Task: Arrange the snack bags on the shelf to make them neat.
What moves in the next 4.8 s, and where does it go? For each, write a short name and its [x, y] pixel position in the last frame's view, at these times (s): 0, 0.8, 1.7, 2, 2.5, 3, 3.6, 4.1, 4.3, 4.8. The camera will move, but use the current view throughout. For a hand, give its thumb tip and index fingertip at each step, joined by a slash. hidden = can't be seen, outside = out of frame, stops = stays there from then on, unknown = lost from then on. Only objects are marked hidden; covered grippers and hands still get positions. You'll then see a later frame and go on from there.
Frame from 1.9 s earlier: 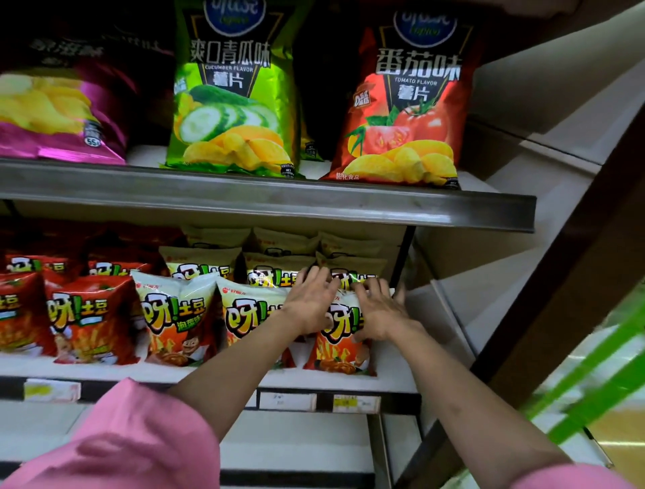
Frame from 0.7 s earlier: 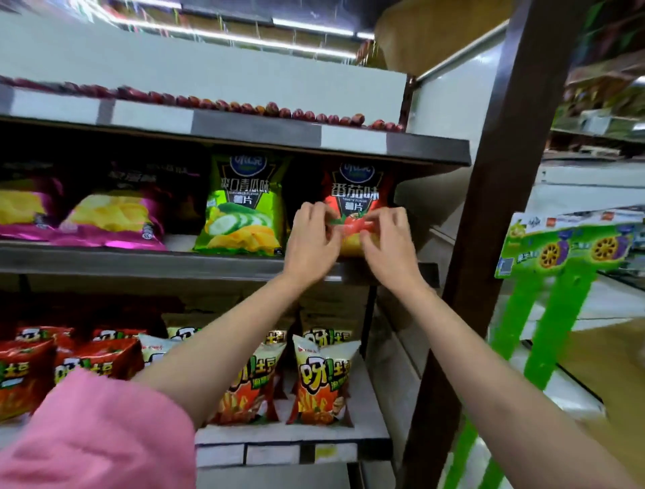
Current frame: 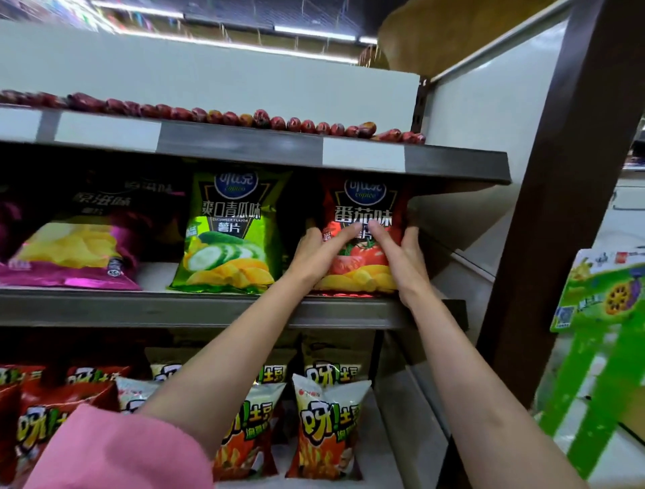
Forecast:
green cucumber Copico chip bag: [230, 232] [230, 232] [255, 231] [257, 231] [281, 234] stops
magenta original Copico chip bag: [79, 242] [79, 242] [79, 242] [79, 242] [79, 242] [94, 220] [150, 214] [12, 204] stops
magenta original Copico chip bag: [6, 227] [6, 227] [6, 227] [6, 227] [6, 227] [6, 227] [6, 227] [6, 227] [14, 233] [36, 223]
left hand: [366, 222]/[337, 231] [358, 229]/[315, 210] [224, 214]/[204, 222] [223, 221]/[208, 232] [77, 196]/[58, 195] [97, 227]/[98, 231] [123, 222]/[128, 221] [26, 201]/[35, 183] outside outside
right hand: [370, 220]/[389, 218] [374, 226]/[404, 200] [240, 222]/[284, 219] [239, 228]/[296, 212] [107, 222]/[144, 203] [89, 239]/[118, 237] [139, 240]/[162, 232] [66, 208]/[99, 199] outside/[38, 210] outside/[51, 223]

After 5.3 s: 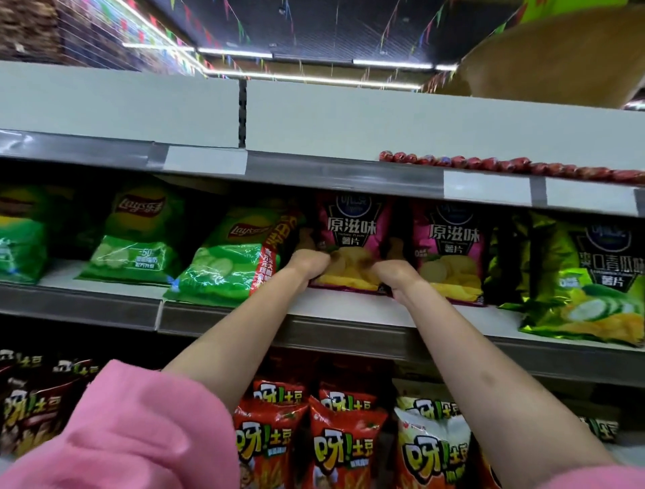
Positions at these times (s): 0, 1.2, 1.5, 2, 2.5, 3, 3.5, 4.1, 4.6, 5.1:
magenta original Copico chip bag: [351, 242] [457, 256] [457, 256] [457, 256] [457, 256] [457, 256] [457, 256] [457, 256] hidden hidden
green Lay's bag with red stripe: [237, 254] [244, 256] [255, 248] [264, 242] [264, 241] [274, 248] stops
green Lay's cucumber bag: [136, 234] [136, 234] [136, 234] [136, 234] [136, 234] [136, 234] [144, 231] [165, 228] [146, 225] [146, 225]
left hand: [336, 257]/[318, 242] [233, 242]/[215, 244] [242, 251]/[227, 243] [249, 255]/[246, 246] [254, 265]/[243, 257] [158, 240]/[141, 217] [117, 246]/[115, 237] [134, 251]/[135, 244] [63, 217]/[61, 202] [9, 215]/[12, 214]
right hand: [364, 269]/[374, 265] [243, 254]/[286, 251] [261, 265]/[286, 253] [270, 261]/[283, 260] [271, 248]/[284, 258] [176, 245]/[206, 228] [139, 247]/[195, 239] [169, 258]/[202, 249] [85, 234]/[118, 223] [5, 248]/[46, 238]

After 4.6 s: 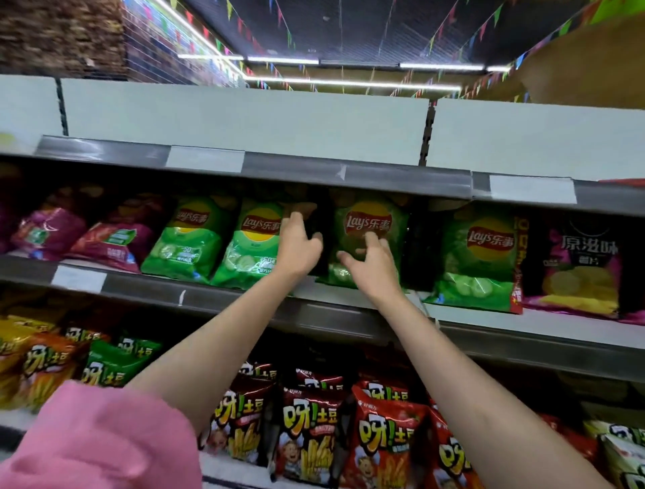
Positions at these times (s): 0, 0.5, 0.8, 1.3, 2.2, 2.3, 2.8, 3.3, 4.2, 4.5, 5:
green Lay's cucumber bag: [252, 245] [262, 245] [269, 234] [281, 233] stops
green Lay's cucumber bag: [187, 238] [187, 238] [187, 238] [187, 238] [181, 229] [185, 230] [198, 226] [170, 223] stops
pink Lay's tomato bag: [119, 237] [119, 237] [119, 237] [119, 237] [119, 237] [119, 237] [119, 237] [119, 237] [124, 220] [139, 219] [129, 216]
left hand: [314, 234]/[303, 220] [256, 231]/[246, 229] [256, 234]/[251, 230] [254, 238]/[255, 235] [155, 228]/[147, 207] [160, 226]/[150, 211] [181, 231]/[187, 228] [131, 211]/[137, 201] [108, 216]/[108, 214] [120, 222]/[123, 209] [121, 220]/[127, 220]
right hand: [337, 251]/[354, 240] [258, 262]/[281, 253] [266, 262]/[282, 247] [289, 255]/[310, 243] [188, 236]/[220, 230] [181, 240]/[225, 237] [197, 243]/[222, 244] [177, 226]/[186, 198] [129, 239]/[168, 232] [152, 244]/[183, 237] [148, 236]/[178, 229]

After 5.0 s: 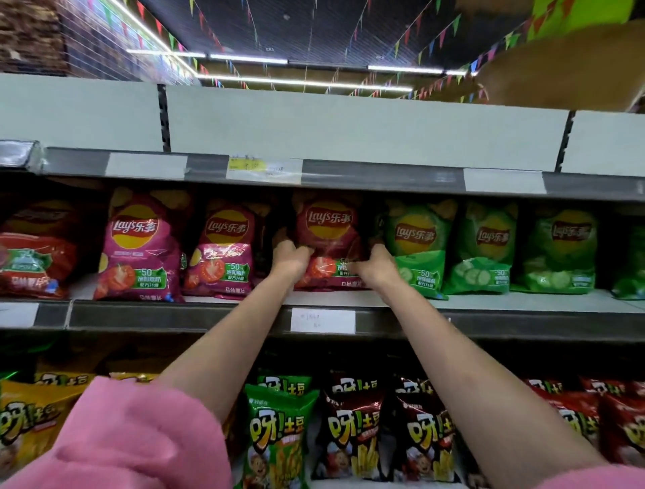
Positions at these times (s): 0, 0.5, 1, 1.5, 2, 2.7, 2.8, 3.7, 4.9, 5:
pink Lay's tomato bag: [224, 250] [224, 250] [224, 250] [224, 250] [224, 250] [224, 250] [224, 250] [224, 250] [250, 237] [249, 237]
left hand: [311, 247]/[300, 246] [390, 257]/[372, 241] [399, 269]/[373, 256] [385, 255]/[368, 241] [323, 252]/[315, 238] [398, 269]/[372, 250] [397, 268]/[367, 249] [322, 270]/[277, 251] [224, 249]/[212, 224] [223, 255]/[213, 231]
right hand: [347, 263]/[365, 251] [421, 264]/[452, 249] [417, 269]/[429, 258] [421, 256]/[446, 234] [396, 248]/[417, 239] [420, 261]/[442, 241] [419, 262]/[437, 242] [337, 271]/[343, 244] [242, 257]/[274, 230] [249, 259]/[274, 233]

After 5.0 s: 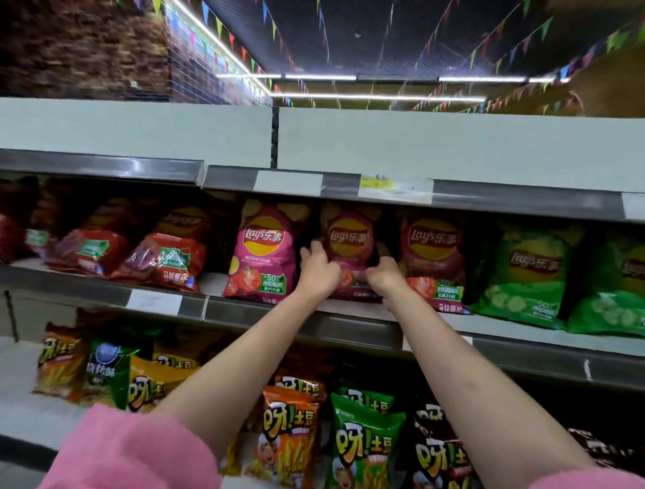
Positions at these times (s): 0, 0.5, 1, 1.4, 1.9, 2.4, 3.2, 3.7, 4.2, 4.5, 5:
pink Lay's tomato bag: [263, 252] [263, 252] [273, 250] [278, 251] [279, 250] [257, 251] [270, 253] stops
red Lay's barbecue bag: [166, 252] [166, 252] [166, 252] [166, 252] [166, 252] [166, 252] [174, 247] [191, 248] [196, 240] [203, 234] [204, 233]
left hand: [333, 266]/[321, 242] [322, 252]/[325, 224] [270, 288]/[246, 245] [268, 291]/[245, 246] [258, 279]/[232, 245] [200, 294]/[187, 263] [130, 241]/[136, 223] [160, 235]/[157, 225] [166, 240]/[158, 219] [176, 242]/[171, 213] [187, 241]/[180, 225]
right hand: [352, 272]/[374, 248] [353, 261]/[371, 239] [267, 285]/[298, 248] [273, 284]/[297, 245] [263, 281]/[305, 244] [216, 295]/[266, 245] [153, 268]/[189, 242] [166, 256]/[213, 242] [184, 263]/[217, 242] [196, 263]/[227, 239] [203, 252]/[229, 242]

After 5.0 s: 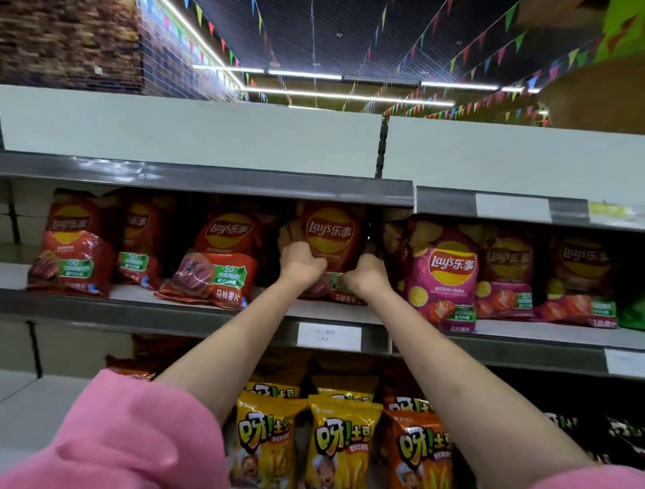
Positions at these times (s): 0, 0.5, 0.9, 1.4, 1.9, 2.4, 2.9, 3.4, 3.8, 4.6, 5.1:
pink Lay's tomato bag: [443, 277] [435, 275] [433, 274] [467, 276] [465, 276] [440, 273] [433, 273] [441, 273] stops
pink Lay's tomato bag: [396, 252] [396, 252] [393, 251] [414, 269] [415, 263] [398, 270] hidden hidden hidden hidden [391, 274]
left hand: [328, 264]/[304, 243] [384, 261]/[367, 260] [399, 261]/[385, 263] [418, 269]/[413, 255] [417, 263]/[417, 270] [405, 253]/[401, 243] [411, 233]/[387, 244] [517, 289]/[505, 263] [507, 294]/[467, 273] [421, 267]/[422, 253] [283, 275]/[269, 257]
right hand: [341, 274]/[358, 261] [430, 272]/[437, 259] [437, 284]/[462, 265] [471, 269]/[483, 259] [468, 276]/[476, 261] [441, 284]/[447, 270] [433, 292]/[441, 266] [523, 284]/[551, 270] [507, 288]/[520, 271] [436, 272]/[434, 266] [329, 270]/[356, 253]

